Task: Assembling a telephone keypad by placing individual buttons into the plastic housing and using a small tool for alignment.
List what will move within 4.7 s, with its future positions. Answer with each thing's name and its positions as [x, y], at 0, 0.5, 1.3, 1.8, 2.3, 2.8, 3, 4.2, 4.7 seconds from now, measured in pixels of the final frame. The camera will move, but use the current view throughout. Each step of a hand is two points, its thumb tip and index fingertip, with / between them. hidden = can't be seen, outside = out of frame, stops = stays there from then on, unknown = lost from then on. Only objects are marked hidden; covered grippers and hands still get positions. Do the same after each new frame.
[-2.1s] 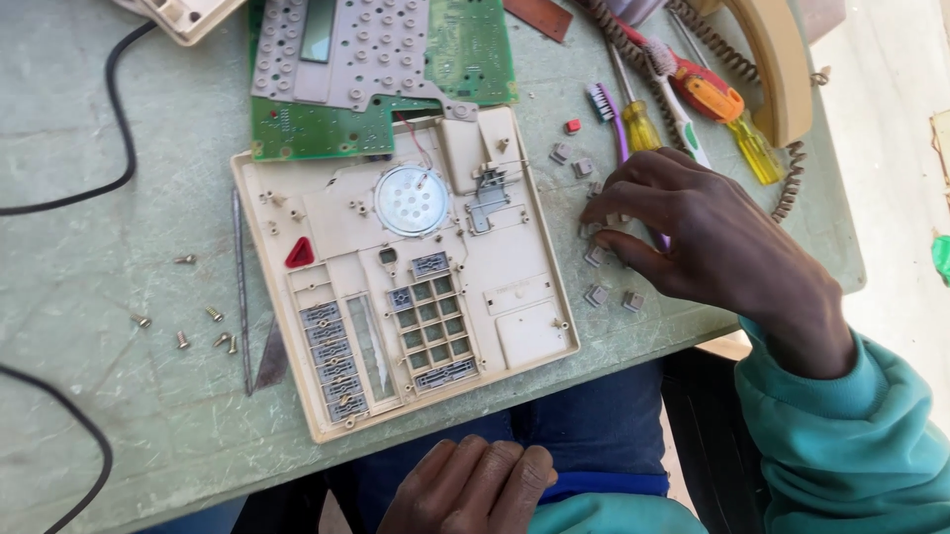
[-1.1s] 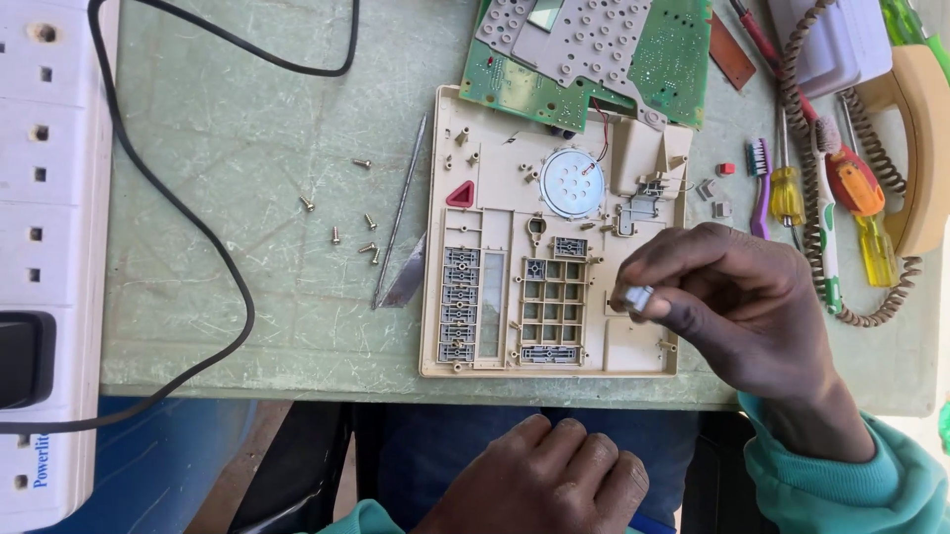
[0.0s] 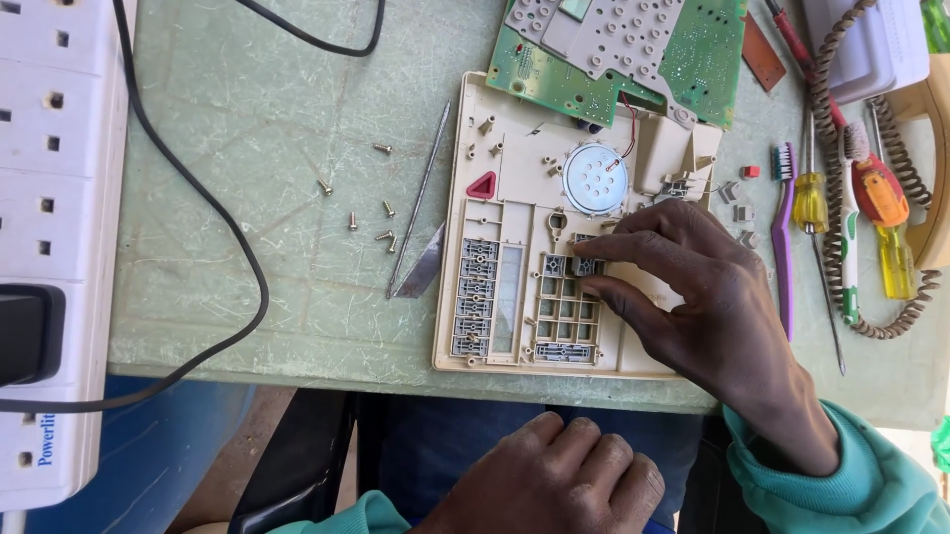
small grey keypad button: hidden [750, 270] [750, 270] [750, 270] [750, 270] [759, 271] [797, 259] [603, 261] [602, 261]
left hand: [634, 444]/[610, 480] [626, 444]/[610, 480] [616, 446]/[616, 474] [619, 445]/[618, 473] [634, 495]/[636, 462] [615, 465]/[614, 448] [642, 450]/[626, 455] [621, 429]/[621, 455] [619, 424]/[620, 453]
right hand: [582, 284]/[576, 244] [578, 283]/[570, 246] [589, 284]/[578, 266] [596, 274]/[595, 259] [933, 159]/[926, 153] [764, 280]/[756, 252] [806, 276]/[800, 241] [604, 277]/[614, 271] [622, 269]/[620, 257]

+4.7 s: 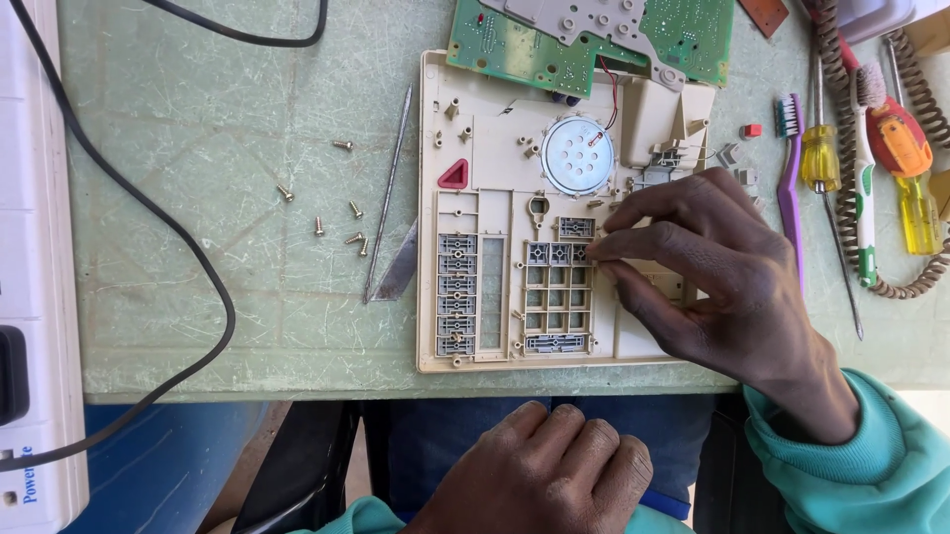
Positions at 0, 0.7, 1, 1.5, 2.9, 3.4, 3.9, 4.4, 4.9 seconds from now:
small grey keypad button: [745, 177] [745, 177] [745, 177] [740, 181] [769, 253] [617, 294] [525, 285] [534, 286] [536, 287]
left hand: [608, 427]/[610, 458] [631, 450]/[615, 448] [606, 455]/[602, 436] [624, 443]/[613, 442] [603, 425]/[604, 448] [607, 430]/[594, 453] [600, 440]/[594, 476] stops
right hand: [600, 263]/[598, 250] [879, 235]/[874, 220] [854, 245]/[853, 220] [737, 191]/[761, 171] [802, 259]/[768, 241] [621, 324]/[625, 287] [546, 292]/[519, 271] [540, 320]/[534, 273] [538, 313]/[542, 277]

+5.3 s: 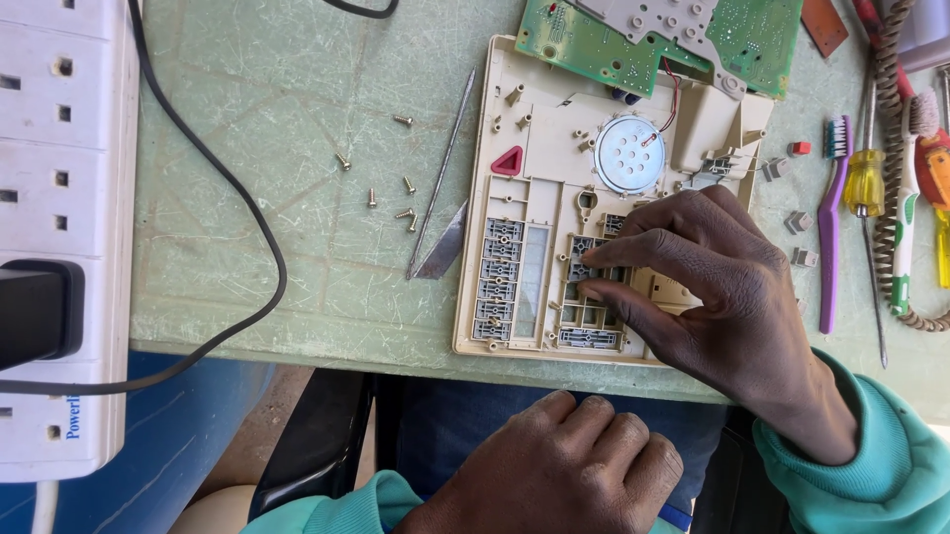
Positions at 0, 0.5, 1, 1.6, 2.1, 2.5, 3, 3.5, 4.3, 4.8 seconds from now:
small grey keypad button: hidden hidden hidden hidden hidden hidden hidden [811, 247] [811, 247] [752, 302]
left hand: [634, 428]/[629, 461] [640, 429]/[628, 465] [637, 425]/[628, 455] [632, 427]/[624, 463] [636, 432]/[624, 463] [638, 432]/[627, 462] [657, 428]/[632, 458] [667, 459]/[638, 446] [653, 447]/[625, 442] [635, 419]/[632, 444]
right hand: [585, 292]/[591, 256] [582, 290]/[589, 252] [582, 300]/[591, 250] [567, 289]/[584, 256] [566, 287]/[587, 255] [566, 289]/[581, 260] [663, 268]/[612, 264] [893, 217]/[882, 201] [822, 274]/[827, 234] [786, 314]/[764, 296]

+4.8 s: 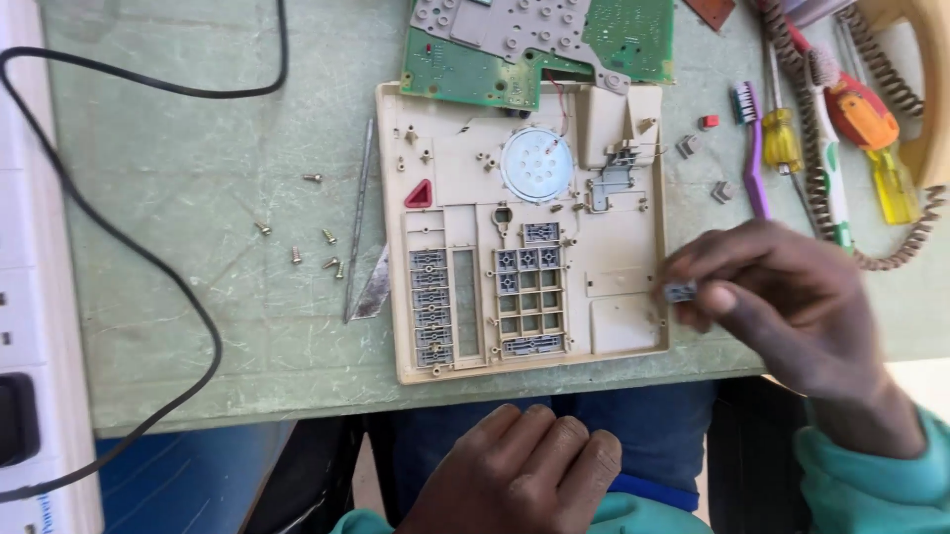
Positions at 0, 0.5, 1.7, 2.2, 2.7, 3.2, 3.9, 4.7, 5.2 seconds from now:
small grey keypad button: [680, 292] [659, 298] [545, 277] [530, 283] stops
left hand: [587, 425]/[592, 448] [601, 433]/[596, 451] [583, 430]/[587, 460] [586, 427]/[584, 464] [588, 427]/[585, 460] [586, 429]/[588, 455] [622, 439]/[592, 438] [633, 433]/[591, 438] [628, 425]/[594, 441]
right hand: [708, 300]/[686, 286] [675, 308]/[651, 282] [540, 302]/[534, 232] [529, 301]/[527, 249] [528, 297]/[526, 257] [571, 289]/[529, 275] [777, 173]/[778, 155] [723, 209]/[720, 192] [721, 218]/[703, 194]

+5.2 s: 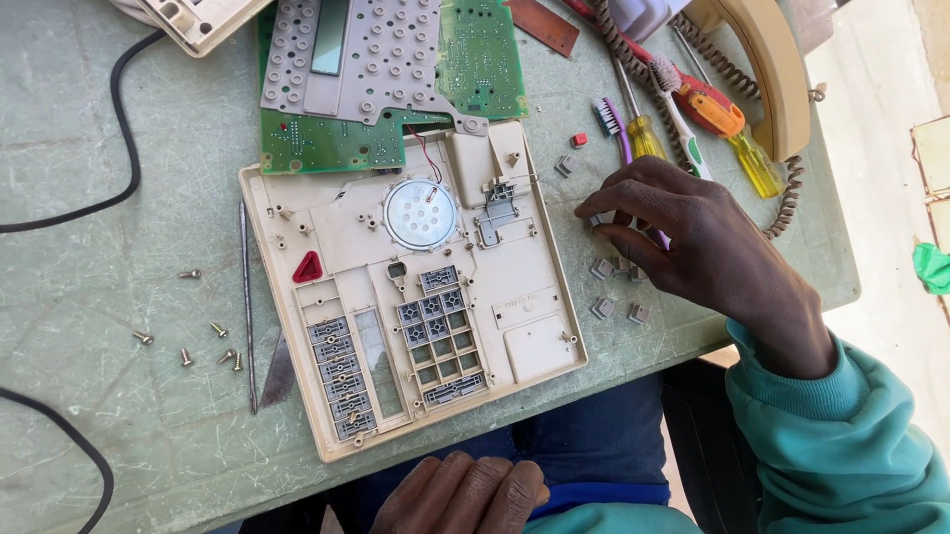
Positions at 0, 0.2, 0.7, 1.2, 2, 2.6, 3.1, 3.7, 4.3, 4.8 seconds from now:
small grey keypad button: [601, 220] [589, 224] [523, 336] [441, 326] [446, 324] [443, 327] [447, 327] [445, 326] [446, 335] [456, 334]
left hand: [551, 457]/[524, 480] [548, 469]/[525, 483] [509, 455]/[512, 485] [500, 462]/[511, 486] [511, 459]/[516, 480] [503, 461]/[514, 481] [517, 461]/[519, 473] [538, 463]/[520, 477] [515, 458]/[516, 482] [530, 455]/[519, 472]
right hand: [599, 234]/[581, 213] [590, 238]/[575, 216] [534, 368]/[515, 320] [433, 344]/[438, 315] [491, 320]/[442, 310] [451, 323]/[443, 314] [469, 312]/[467, 302] [443, 325]/[448, 313] [452, 332]/[454, 326] [451, 322]/[457, 312]

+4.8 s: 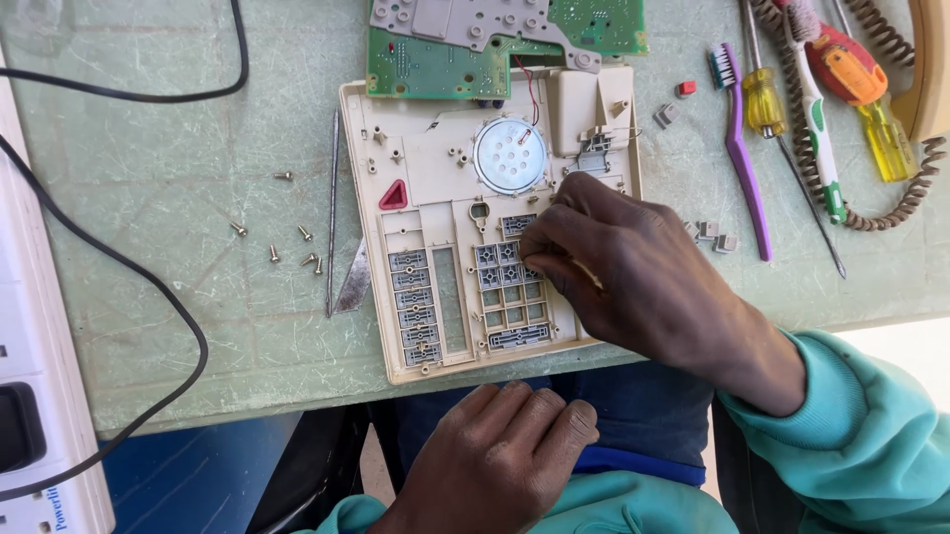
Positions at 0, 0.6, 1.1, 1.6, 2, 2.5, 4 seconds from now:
thin metal rod tool: [332, 215] [332, 215] [332, 215] [332, 215] [433, 207] [622, 191] [686, 280]
left hand: [587, 402]/[572, 417] [586, 416]/[575, 402] [538, 260]/[535, 240] [460, 221]/[474, 218] [313, 210]/[285, 192] [614, 247]/[596, 249] [537, 242]/[538, 245]
right hand: [527, 259]/[532, 251] [545, 275]/[537, 271] [574, 233]/[575, 229] [576, 236]/[580, 225] [614, 197]/[621, 192] [659, 314]/[564, 272] [637, 295]/[665, 276]

